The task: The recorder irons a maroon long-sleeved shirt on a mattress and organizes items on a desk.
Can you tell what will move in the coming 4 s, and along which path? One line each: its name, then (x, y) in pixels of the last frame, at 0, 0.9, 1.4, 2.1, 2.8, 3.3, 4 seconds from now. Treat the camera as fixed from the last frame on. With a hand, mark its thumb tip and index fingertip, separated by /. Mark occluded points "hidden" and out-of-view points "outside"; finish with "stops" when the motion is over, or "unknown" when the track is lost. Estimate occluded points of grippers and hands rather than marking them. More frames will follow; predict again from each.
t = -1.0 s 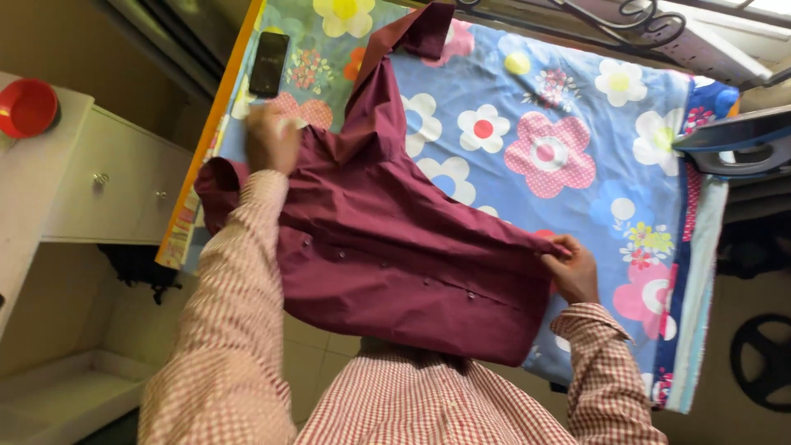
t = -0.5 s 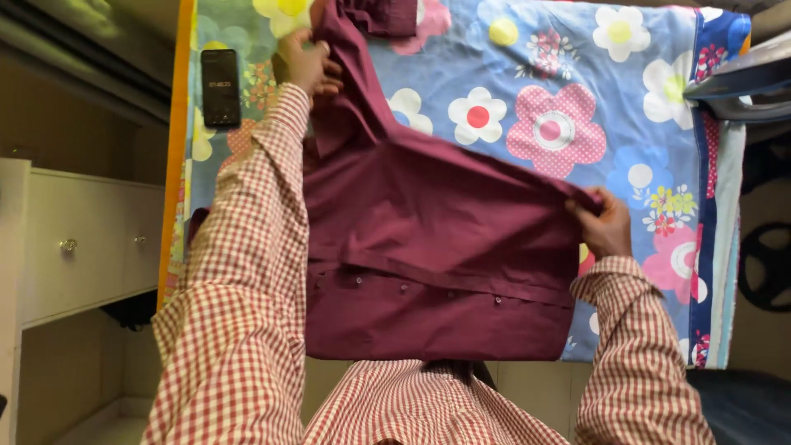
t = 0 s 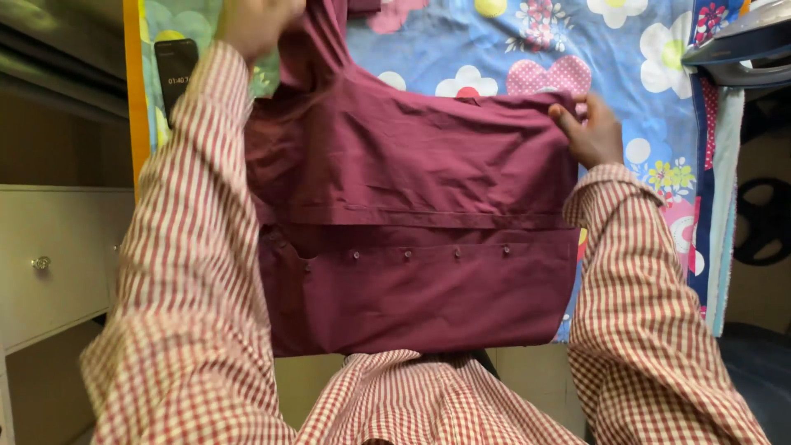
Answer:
maroon long-sleeved shirt: (414, 210) (400, 238) (423, 254) (420, 243) (436, 273) (413, 259) (418, 252)
right hand: (550, 113)/(570, 107) (570, 246)/(587, 230) (515, 304)/(518, 282) (583, 318)/(582, 318) (582, 313)/(605, 299) (546, 274)/(554, 264) (519, 209)/(524, 183)

